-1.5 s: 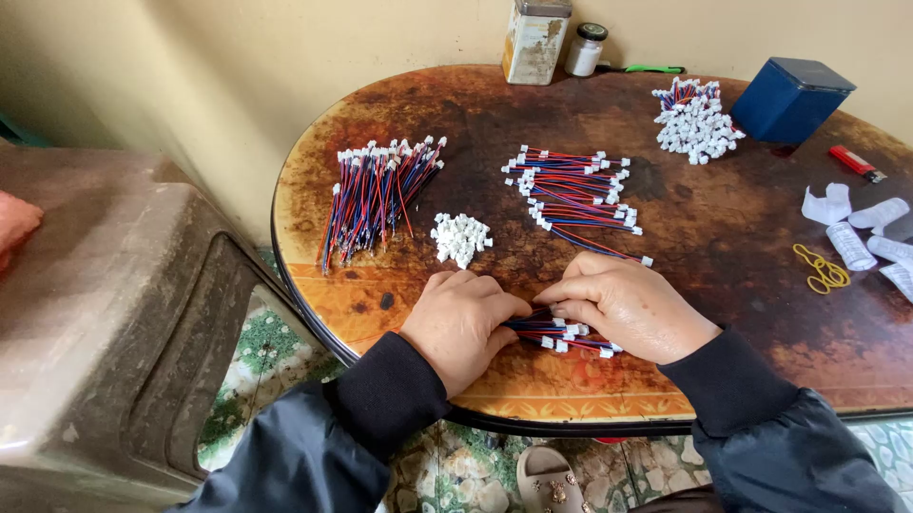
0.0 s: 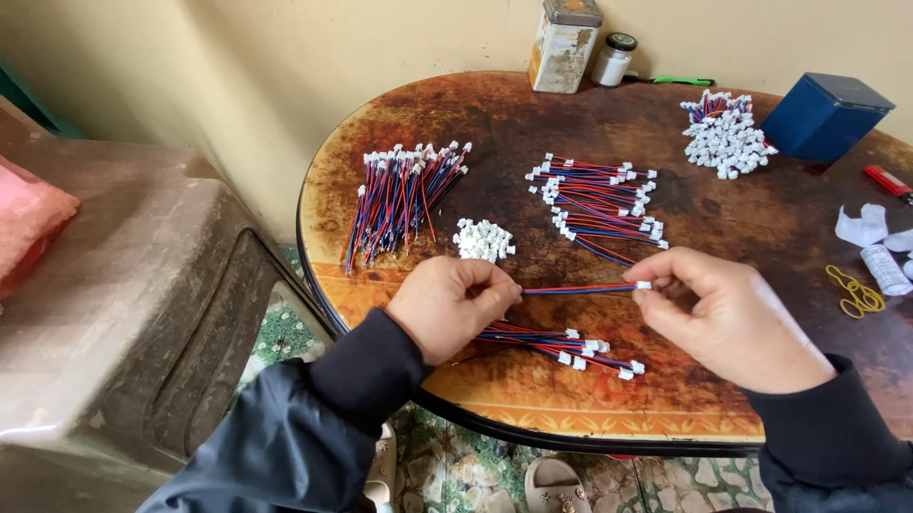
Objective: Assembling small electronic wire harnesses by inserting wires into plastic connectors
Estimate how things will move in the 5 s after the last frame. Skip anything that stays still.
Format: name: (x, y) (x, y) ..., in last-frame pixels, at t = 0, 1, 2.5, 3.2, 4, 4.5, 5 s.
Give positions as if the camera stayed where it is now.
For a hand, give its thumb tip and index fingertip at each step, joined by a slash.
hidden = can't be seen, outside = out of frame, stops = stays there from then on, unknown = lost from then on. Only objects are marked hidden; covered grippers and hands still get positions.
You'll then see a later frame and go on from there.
red, blue and black wire harness: (582, 289) (554, 296) (552, 293) (553, 293) (554, 289) (549, 296) (549, 295)
left hand: (513, 291)/(511, 304) (538, 296)/(533, 300) (536, 296)/(529, 307) (528, 294)/(532, 297) (532, 289)/(530, 300) (531, 285)/(528, 304) (530, 287)/(534, 298)
right hand: (640, 299)/(631, 290) (572, 301)/(572, 315) (569, 300)/(569, 315) (570, 299)/(572, 315) (564, 295)/(560, 291) (561, 298)/(563, 313) (564, 298)/(564, 315)

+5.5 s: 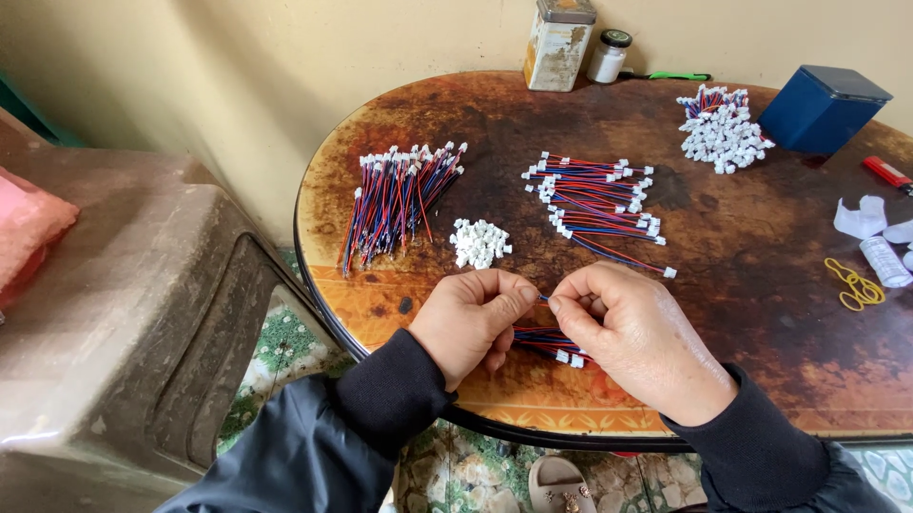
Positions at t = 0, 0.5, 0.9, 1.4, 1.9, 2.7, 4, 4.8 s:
red, blue and black wire harness: (545, 298) (546, 289) (548, 285) (514, 290) (275, 384) (546, 305) (547, 314) (548, 320)
small white plastic connector: hidden hidden hidden hidden (250, 383) (530, 295) (533, 310) (541, 316)
left hand: (532, 290)/(526, 306) (507, 262)/(507, 276) (502, 257)/(505, 249) (478, 258)/(471, 270) (239, 380)/(256, 367) (524, 292)/(533, 286) (529, 307)/(537, 304) (535, 312)/(543, 313)
right hand: (562, 305)/(562, 319) (560, 295)/(562, 311) (560, 294)/(564, 310) (528, 305)/(524, 302) (297, 383)/(305, 387) (562, 314)/(560, 327) (562, 324)/(565, 340) (562, 324)/(562, 351)

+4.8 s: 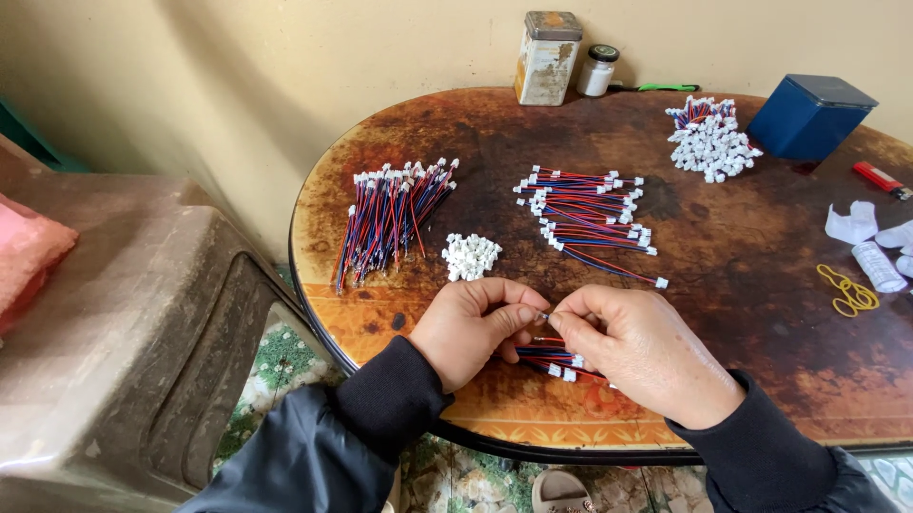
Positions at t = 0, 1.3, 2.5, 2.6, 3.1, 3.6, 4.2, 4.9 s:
right hand: (561, 321)/(562, 347) (557, 314)/(561, 326) (557, 320)/(559, 336) (558, 321)/(563, 337) (559, 321)/(558, 329) (559, 314)/(560, 326) (568, 317)/(568, 334) (563, 317)/(566, 334)

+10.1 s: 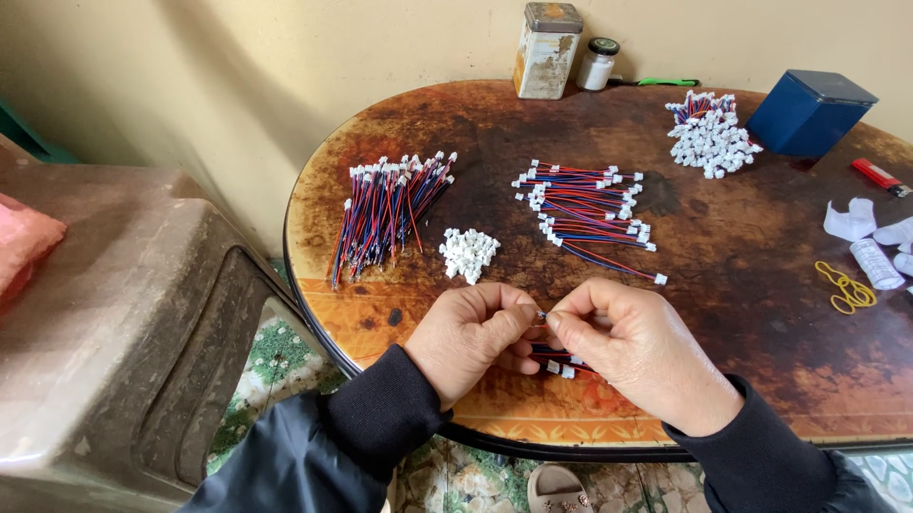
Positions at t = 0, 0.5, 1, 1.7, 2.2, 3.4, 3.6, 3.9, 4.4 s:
left hand: (534, 310)/(530, 320) (535, 310)/(530, 323) (535, 307)/(535, 319) (521, 304)/(531, 295) (524, 310)/(532, 298) (534, 317)/(541, 314) (536, 325)/(544, 322) (523, 306)/(531, 301) (531, 308)/(539, 302)

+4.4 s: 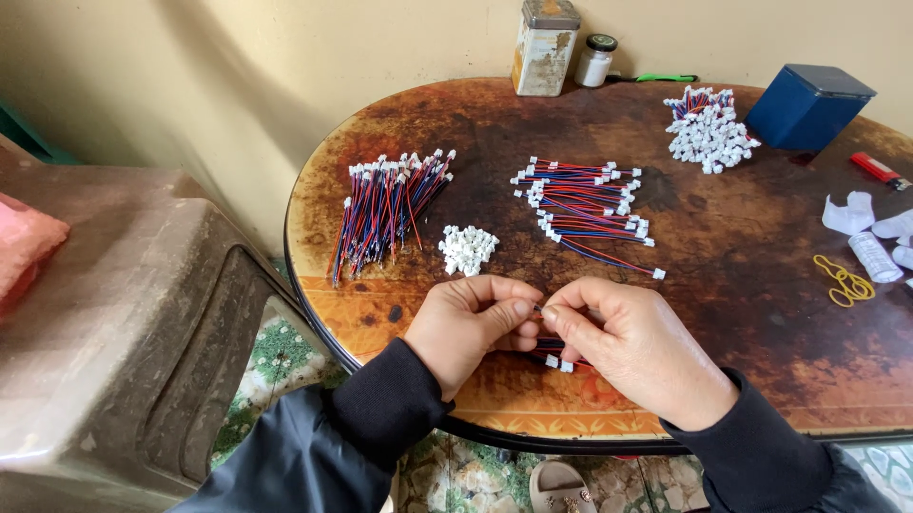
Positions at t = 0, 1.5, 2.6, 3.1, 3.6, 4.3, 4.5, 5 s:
red, blue and black wire harness: (539, 312) (541, 299) (577, 228) hidden hidden hidden hidden hidden
small white plastic connector: (535, 308) (527, 300) (551, 218) hidden hidden hidden hidden hidden
red, blue and black wire harness: hidden hidden hidden (554, 343) (545, 307) (561, 293) (537, 300) (543, 298)
left hand: (530, 304)/(538, 298) (519, 299)/(525, 293) (561, 350)/(547, 323) (542, 339)/(537, 337) (544, 325)/(525, 271) (499, 292)/(499, 307) (511, 301)/(512, 312) (511, 293)/(510, 295)
right hand: (550, 315)/(547, 331) (551, 299)/(554, 308) (568, 217)/(569, 211) (563, 358)/(560, 340) (592, 304)/(583, 306) (619, 292)/(619, 311) (575, 292)/(571, 272) (559, 306)/(562, 322)

